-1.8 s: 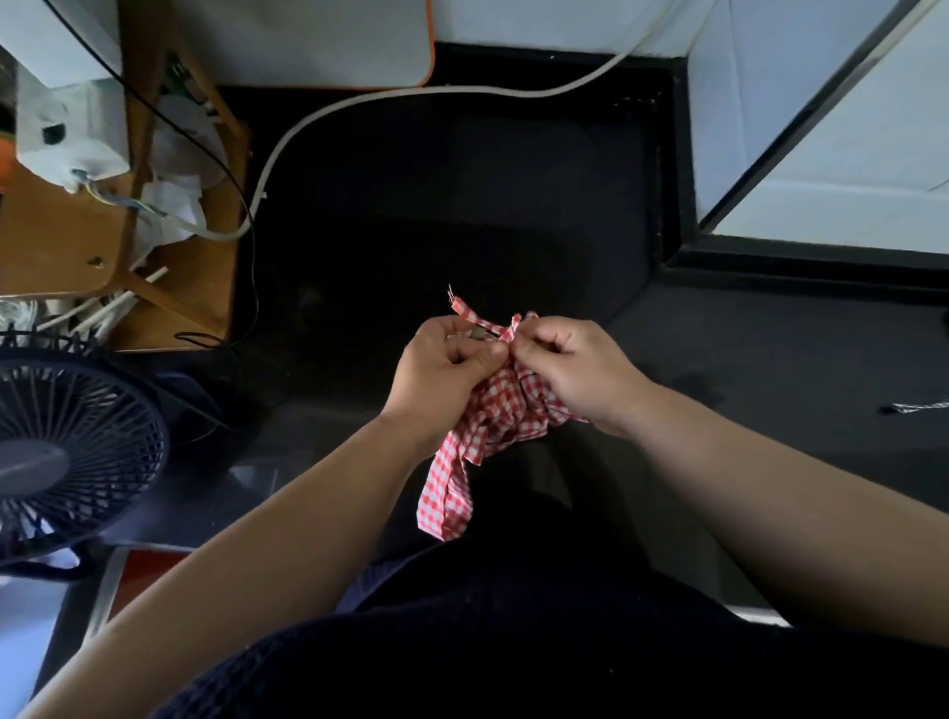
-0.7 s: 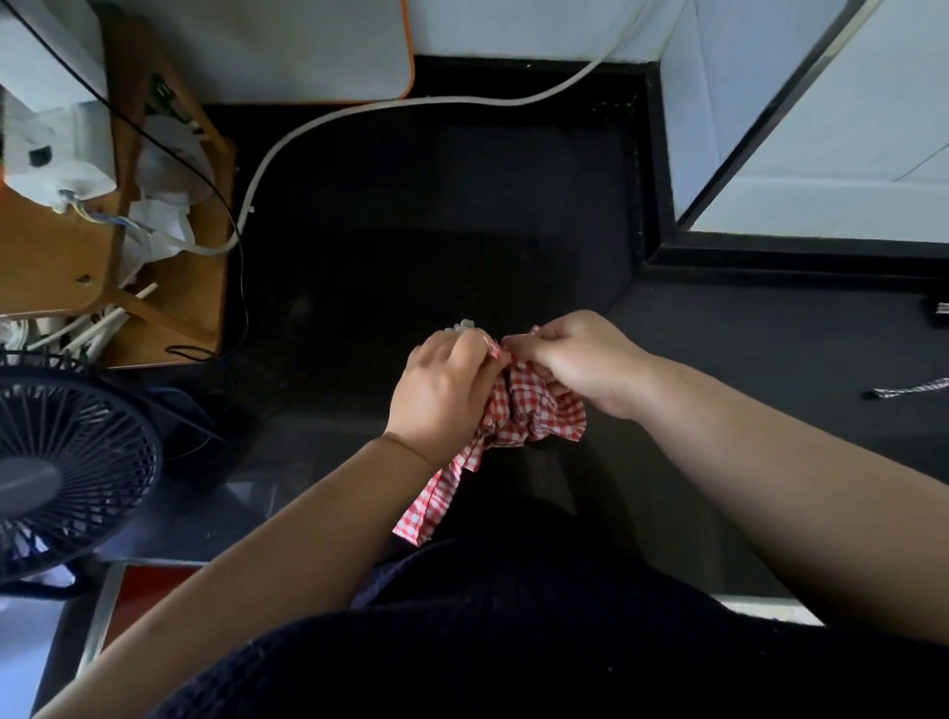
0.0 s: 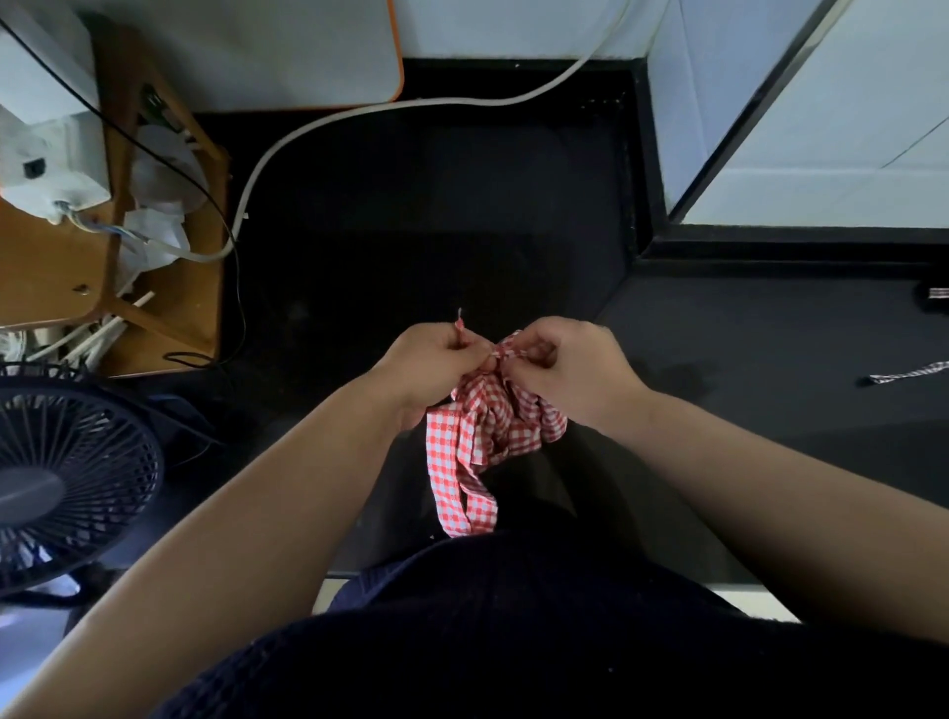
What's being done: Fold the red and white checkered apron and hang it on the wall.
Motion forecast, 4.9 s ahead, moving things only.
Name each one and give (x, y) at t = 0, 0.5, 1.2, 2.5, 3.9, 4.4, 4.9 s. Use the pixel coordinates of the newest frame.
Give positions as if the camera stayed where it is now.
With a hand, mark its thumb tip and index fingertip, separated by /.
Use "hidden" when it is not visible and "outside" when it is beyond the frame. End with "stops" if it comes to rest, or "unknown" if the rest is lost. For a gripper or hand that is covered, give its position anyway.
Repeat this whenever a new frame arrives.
red and white checkered apron with flower: (486, 420) (488, 421) (500, 391) (500, 394) (526, 400) (533, 404) (531, 411)
left hand: (488, 350)/(499, 356) (485, 349)/(502, 373) (476, 326)/(481, 327) (478, 359)/(489, 371) (511, 379)/(515, 367) (503, 374)/(528, 364) (510, 375)/(508, 371)
right hand: (504, 358)/(503, 349) (500, 366)/(497, 348) (525, 321)/(529, 340) (528, 322)/(528, 341) (526, 356)/(518, 328) (523, 352)/(520, 332) (526, 361)/(522, 338)

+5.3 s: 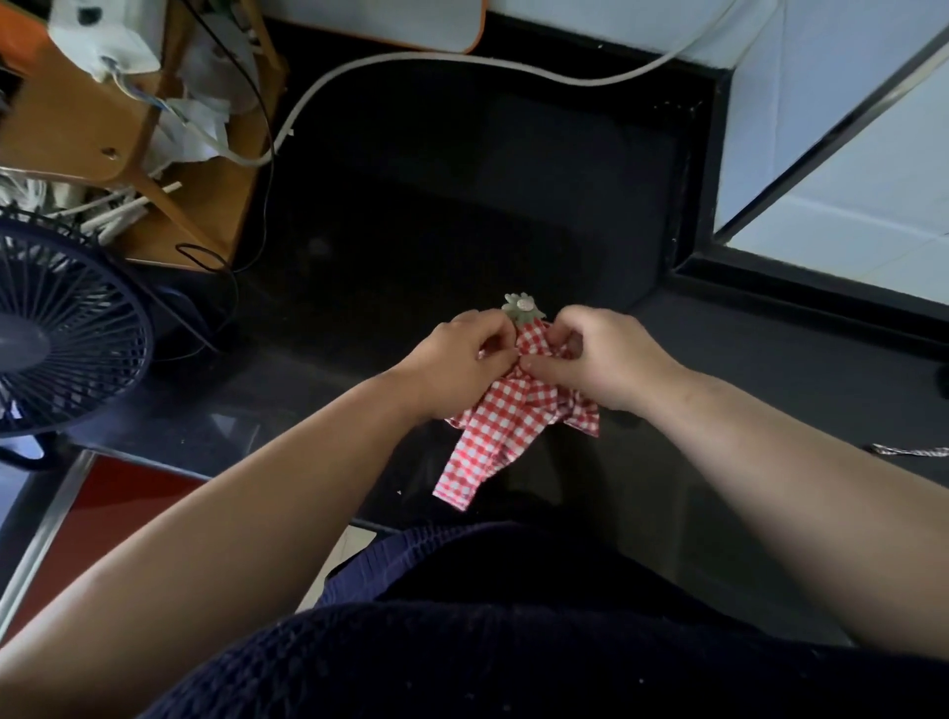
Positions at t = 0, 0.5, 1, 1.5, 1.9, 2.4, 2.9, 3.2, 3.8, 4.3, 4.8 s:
red and white checkered apron with flower: (517, 396) (520, 403) (505, 402) (514, 409) (511, 411) (514, 411) (519, 413) (508, 429) (482, 402) (485, 411) (555, 348)
left hand: (518, 346)/(514, 356) (509, 345)/(518, 352) (506, 364)/(514, 340) (513, 342)/(520, 352) (516, 351)/(506, 353) (522, 353)/(531, 358) (534, 331)/(516, 352) (508, 352)/(517, 354) (458, 325)/(477, 326) (515, 372)/(461, 327) (570, 301)/(486, 290)
right hand: (517, 361)/(543, 343) (517, 366)/(507, 341) (512, 336)/(524, 344) (528, 343)/(535, 340) (540, 373)/(543, 367) (539, 390)/(545, 360) (541, 388)/(544, 360) (514, 372)/(515, 368) (516, 361)/(510, 354) (530, 334)/(511, 340) (576, 423)/(589, 340)

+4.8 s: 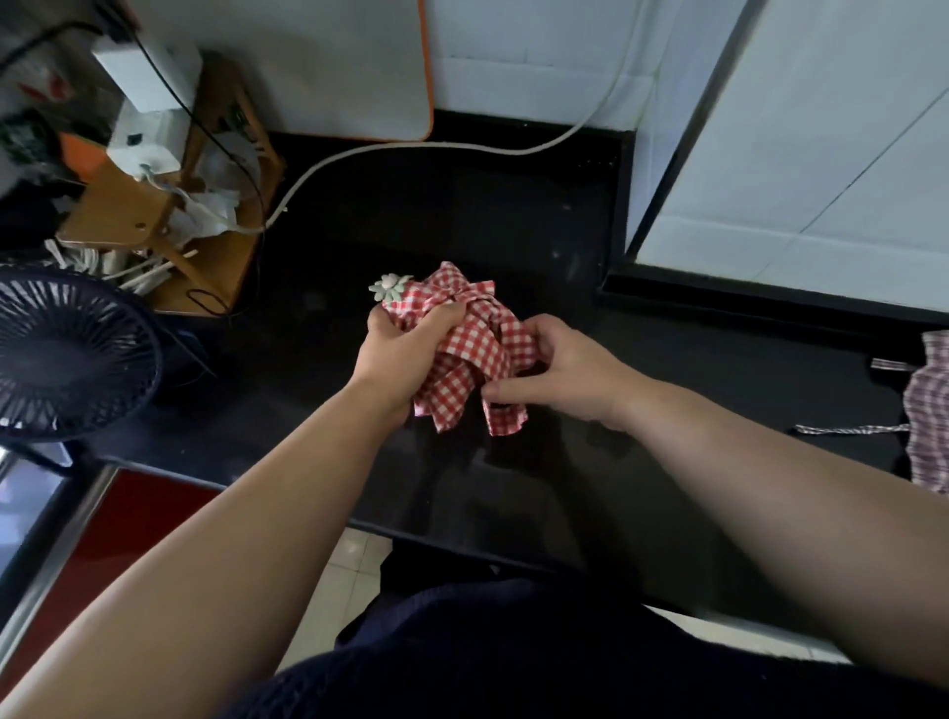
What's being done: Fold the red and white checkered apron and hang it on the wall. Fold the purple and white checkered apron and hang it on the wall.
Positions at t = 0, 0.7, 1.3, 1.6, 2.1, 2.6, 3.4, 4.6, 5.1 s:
red and white checkered apron with flower: (466, 341) (481, 408) (536, 514) (707, 503) outside hidden hidden hidden hidden
left hand: (467, 299)/(418, 305) (479, 368)/(443, 368) (586, 434)/(596, 442) (706, 402)/(692, 416) outside unknown
right hand: (476, 393)/(497, 335) (566, 372)/(556, 326) (653, 495)/(645, 419) (867, 373)/(858, 355) unknown

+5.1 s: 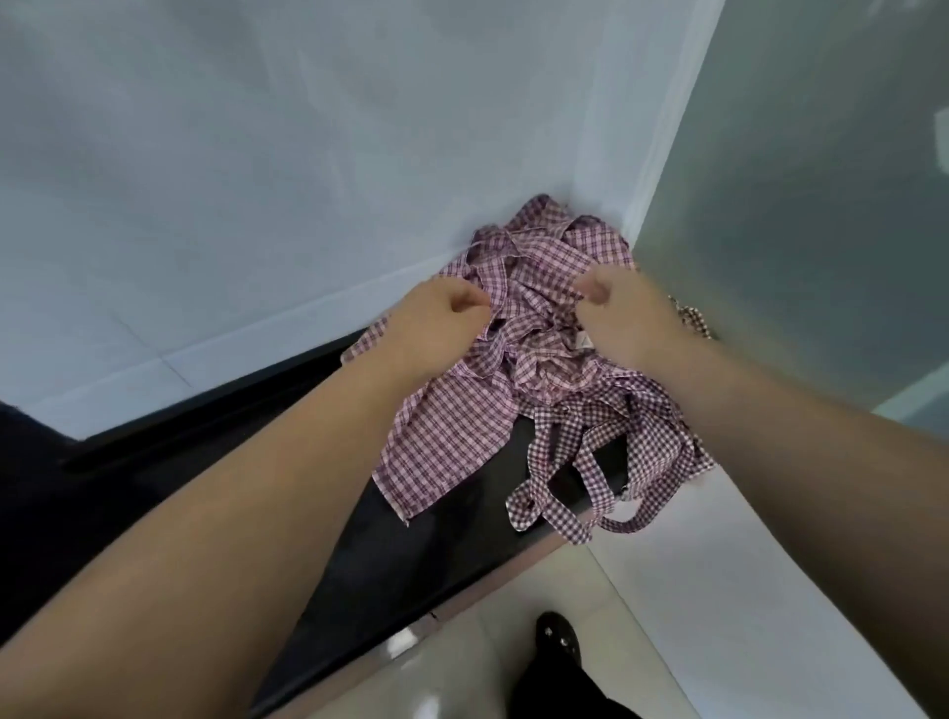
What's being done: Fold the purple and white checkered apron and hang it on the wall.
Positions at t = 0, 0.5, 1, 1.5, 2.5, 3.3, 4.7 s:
purple and white plaid apron: (504, 341) (509, 317) (441, 319) (162, 530) (133, 571) outside outside
left hand: (489, 305)/(496, 300) (550, 361)/(531, 313) (325, 276)/(331, 267) outside outside/(8, 679) outside unknown
right hand: (582, 301)/(570, 281) (622, 302)/(635, 299) (506, 192)/(511, 221) (29, 401)/(66, 343) (171, 623)/(196, 629) outside unknown

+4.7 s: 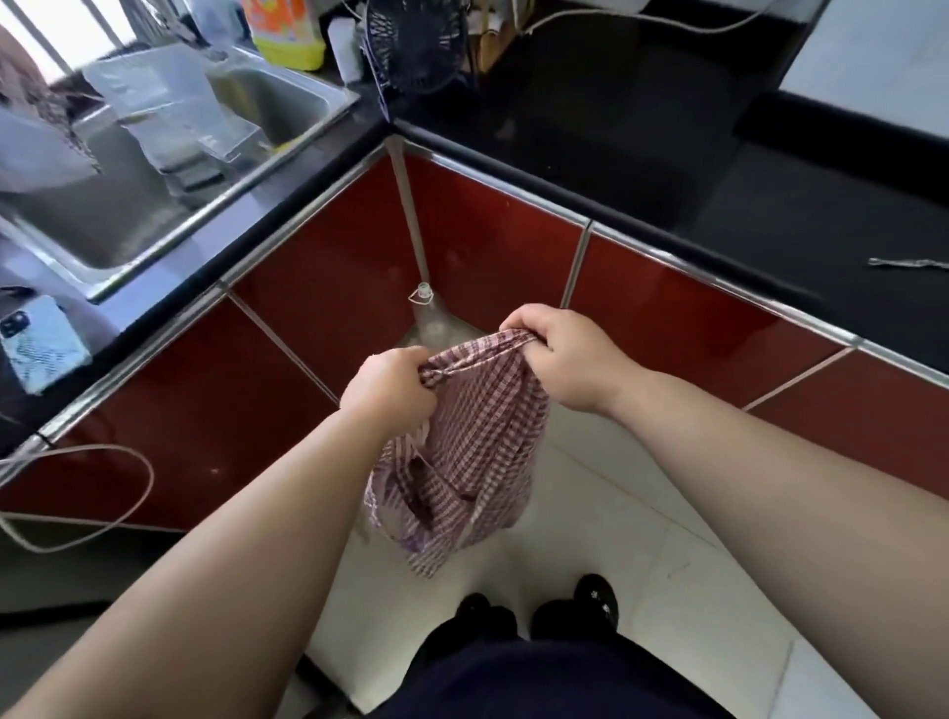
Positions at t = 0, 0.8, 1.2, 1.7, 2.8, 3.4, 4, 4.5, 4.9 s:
purple and white plaid apron: (463, 442) (610, 469) (633, 455) (608, 471) (623, 476) (633, 431) (601, 380) (633, 307) (718, 166)
left hand: (426, 387)/(432, 388) (573, 395)/(583, 370) (524, 317)/(542, 329) (669, 326)/(659, 341) (548, 425)/(520, 425) (514, 286)/(512, 296) (496, 256)/(474, 198) (508, 64)/(507, 106) outside
right hand: (524, 335)/(493, 338) (672, 348)/(648, 346) (742, 312)/(748, 319) (654, 382)/(635, 301) (783, 277)/(792, 291) (796, 258)/(810, 263) (810, 165)/(796, 195) (904, 58)/(884, 76) outside

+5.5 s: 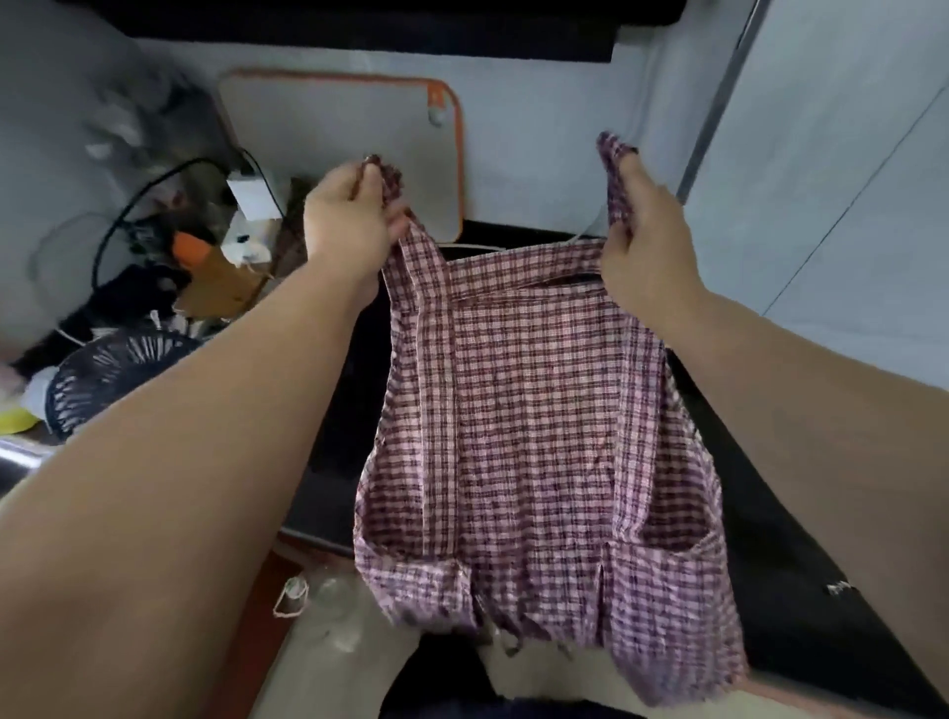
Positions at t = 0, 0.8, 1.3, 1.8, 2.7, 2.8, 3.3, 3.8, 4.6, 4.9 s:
purple and white plaid apron: (534, 445) (476, 440) (490, 468) (489, 426) (481, 403) (489, 399) (483, 398) (484, 405) (478, 390) (475, 408)
left hand: (372, 176)/(391, 175) (394, 445)/(410, 420) (396, 516)/(395, 502) (418, 387)/(417, 385) (423, 395)/(407, 396) (453, 377)/(445, 388) (477, 417)/(467, 409) (457, 416)/(442, 363) (453, 433)/(437, 413) (465, 485)/(440, 477)
right hand: (621, 226)/(617, 139) (521, 425)/(538, 425) (542, 510)/(559, 483) (572, 424)/(568, 422) (525, 417)/(532, 419) (534, 411)/(536, 420) (487, 350)/(492, 367) (490, 411)/(511, 377) (471, 425)/(488, 413) (458, 463)/(486, 468)

